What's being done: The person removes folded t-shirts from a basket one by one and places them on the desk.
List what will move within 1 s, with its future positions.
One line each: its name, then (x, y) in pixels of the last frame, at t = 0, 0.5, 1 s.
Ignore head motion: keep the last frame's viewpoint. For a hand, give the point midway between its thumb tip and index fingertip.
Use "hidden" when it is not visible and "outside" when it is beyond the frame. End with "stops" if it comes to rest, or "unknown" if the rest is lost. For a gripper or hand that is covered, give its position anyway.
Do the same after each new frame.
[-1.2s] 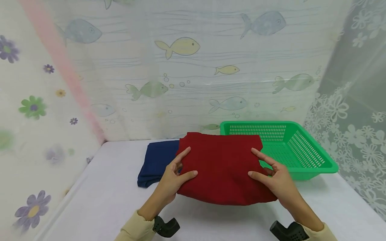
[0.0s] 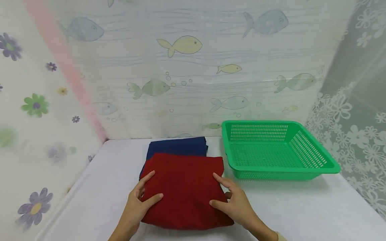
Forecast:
folded red t-shirt: (185, 191) (177, 201) (176, 206)
left hand: (157, 182) (151, 191) (148, 200)
right hand: (210, 187) (203, 196) (204, 201)

